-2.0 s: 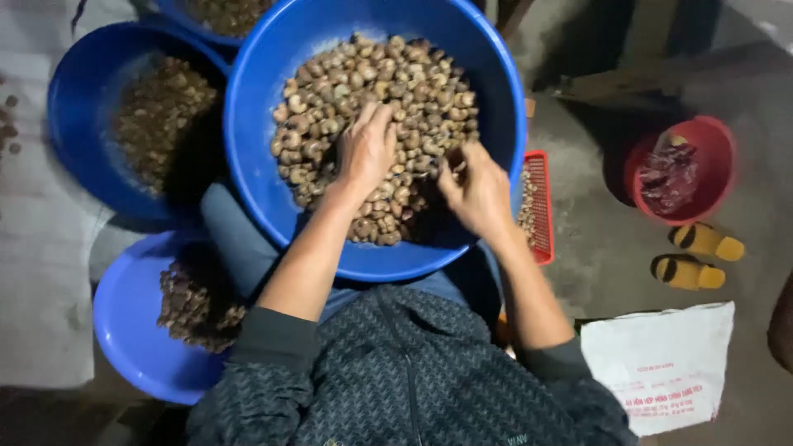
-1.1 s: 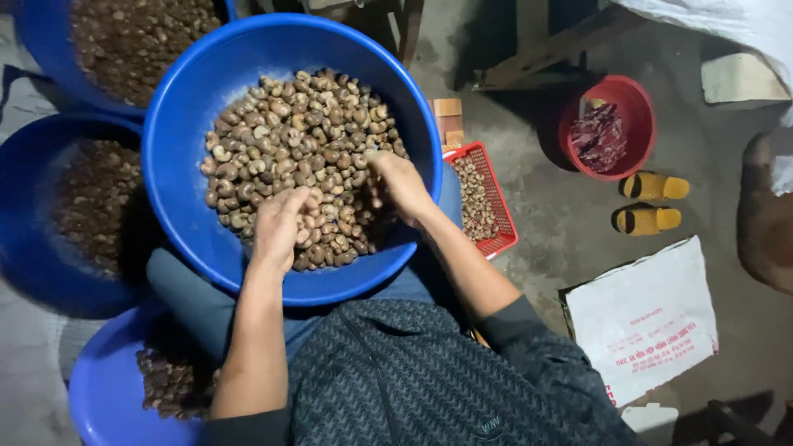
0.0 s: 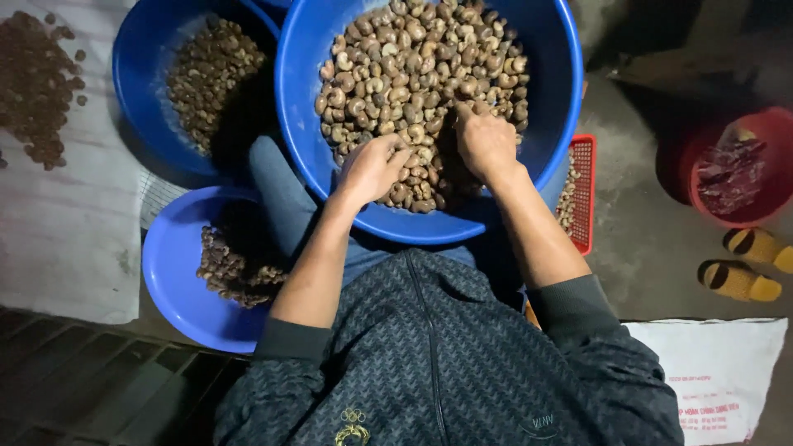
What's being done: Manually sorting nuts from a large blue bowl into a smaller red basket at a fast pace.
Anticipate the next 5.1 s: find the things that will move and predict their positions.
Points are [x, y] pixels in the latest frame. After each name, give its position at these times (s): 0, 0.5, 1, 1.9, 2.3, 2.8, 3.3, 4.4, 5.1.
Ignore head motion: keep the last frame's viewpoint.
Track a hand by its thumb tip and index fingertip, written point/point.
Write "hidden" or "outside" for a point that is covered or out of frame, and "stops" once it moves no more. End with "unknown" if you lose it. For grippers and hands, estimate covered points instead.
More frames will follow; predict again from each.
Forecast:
handful of brown cashew nuts: hidden [490, 127] hidden hidden hidden [508, 113] hidden [412, 161] [559, 171]
left hand: [403, 156]/[404, 159] [435, 119]/[428, 123] [396, 120]/[397, 121] [361, 122]/[372, 123] [361, 126]/[369, 117] [373, 93]/[355, 78] [376, 95]/[362, 72] [393, 95]/[414, 106] [370, 146]/[374, 136]
right hand: [463, 130]/[460, 118] [488, 99]/[482, 103] [450, 111]/[462, 112] [442, 112]/[454, 87] [436, 109]/[447, 76] [541, 59]/[516, 69] [469, 109]/[478, 85] [433, 127]/[408, 151] [587, 137]/[563, 143]

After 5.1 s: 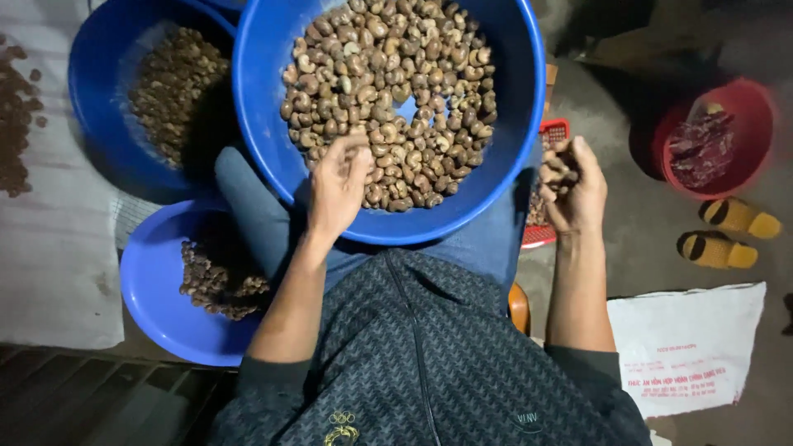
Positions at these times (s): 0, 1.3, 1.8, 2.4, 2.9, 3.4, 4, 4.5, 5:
left hand: [366, 152]/[370, 141] [360, 190]/[358, 181] [356, 195]/[355, 186] [371, 197]/[365, 185] [373, 198]/[365, 183] [384, 186]/[378, 165] [407, 170]/[405, 160] [458, 127]/[464, 116] [448, 127]/[452, 126]

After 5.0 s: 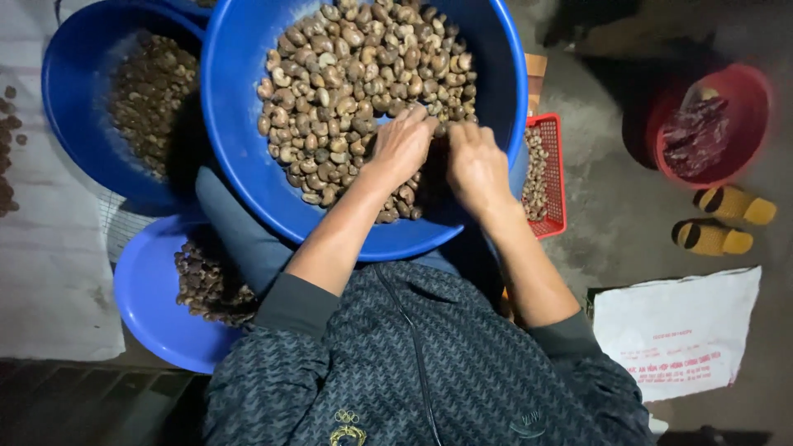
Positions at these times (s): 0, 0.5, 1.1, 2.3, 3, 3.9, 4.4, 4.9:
handful of brown cashew nuts: hidden hidden hidden hidden [586, 142] [536, 156] [531, 150] hidden
left hand: [425, 135]/[430, 133] [423, 139]/[425, 129] [413, 119]/[417, 103] [364, 141]/[365, 134] [451, 136]/[450, 133] [422, 137]/[425, 135] [465, 151]/[460, 153] [396, 128]/[408, 116]
right hand: [456, 153]/[453, 140] [448, 107]/[446, 103] [469, 106]/[469, 90] [409, 101]/[406, 99] [632, 103]/[591, 123] [560, 115]/[546, 116] [554, 115]/[542, 119] [458, 135]/[460, 128]

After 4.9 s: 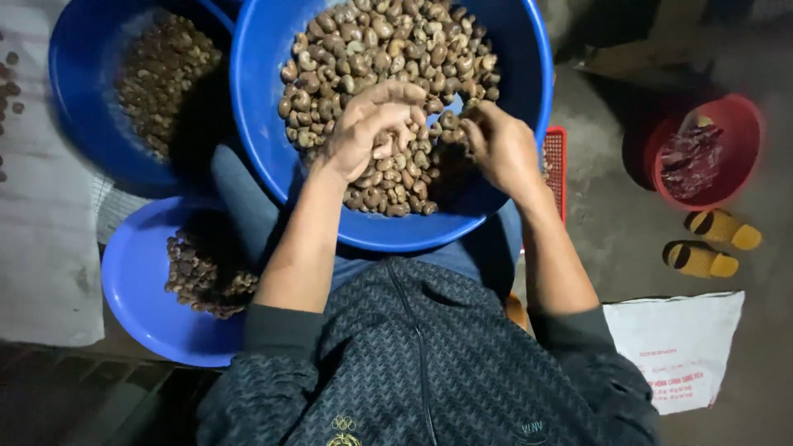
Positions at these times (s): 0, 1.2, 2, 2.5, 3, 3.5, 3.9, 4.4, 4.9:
handful of brown cashew nuts: hidden hidden hidden hidden hidden [484, 109] [502, 119] [525, 131] [547, 143]
left hand: [409, 106]/[421, 97] [400, 131]/[391, 126] [346, 114]/[353, 118] [354, 111]/[365, 119] [363, 116]/[368, 112] [397, 80]/[381, 49] [401, 74]/[404, 76] [347, 71]/[360, 77] [378, 92]/[382, 92]
right hand: [466, 123]/[468, 117] [415, 129]/[433, 123] [437, 118]/[451, 100] [443, 101]/[442, 94] [435, 92]/[449, 91] [506, 68]/[472, 79] [464, 75]/[461, 86] [435, 79]/[440, 82] [582, 104]/[565, 115]

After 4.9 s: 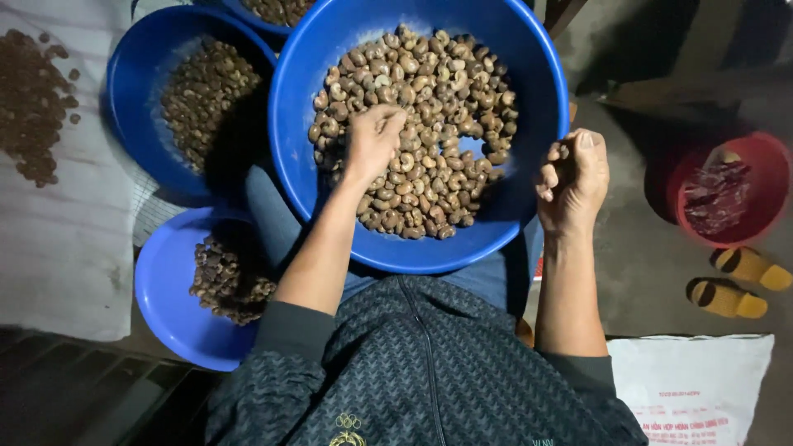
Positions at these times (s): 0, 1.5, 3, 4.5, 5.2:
handful of brown cashew nuts: [559, 166] [546, 190] [503, 193] [435, 190] [540, 228]
left hand: [403, 113]/[407, 114] [442, 137]/[448, 134] [437, 143]/[439, 142] [402, 181]/[402, 170] [355, 197]/[359, 195]
right hand: [593, 132]/[577, 141] [571, 166]/[565, 162] [534, 160]/[512, 166] [454, 151]/[424, 163] [572, 213]/[553, 214]

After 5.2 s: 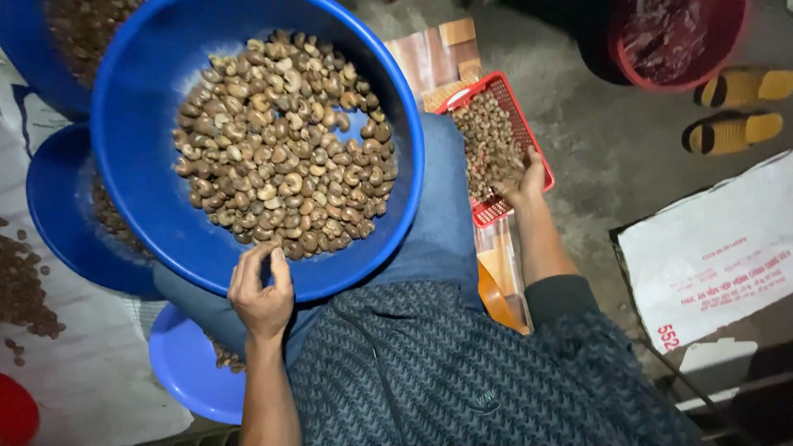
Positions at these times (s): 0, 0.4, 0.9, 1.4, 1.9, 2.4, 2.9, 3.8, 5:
left hand: [275, 248]/[278, 245] [291, 236]/[293, 235] [481, 201]/[481, 192] [519, 186]/[519, 164] [521, 179]/[517, 152] [304, 183]/[286, 166] [304, 233]/[300, 218] [308, 230]/[307, 224] [348, 190]/[349, 183]
right hand: [530, 146]/[514, 151] [528, 155]/[527, 155] [700, 223]/[687, 206] [629, 235]/[621, 208] [682, 320]/[682, 294] [488, 159]/[476, 142] [361, 216]/[360, 204] [381, 164]/[376, 157] [416, 99]/[406, 102]

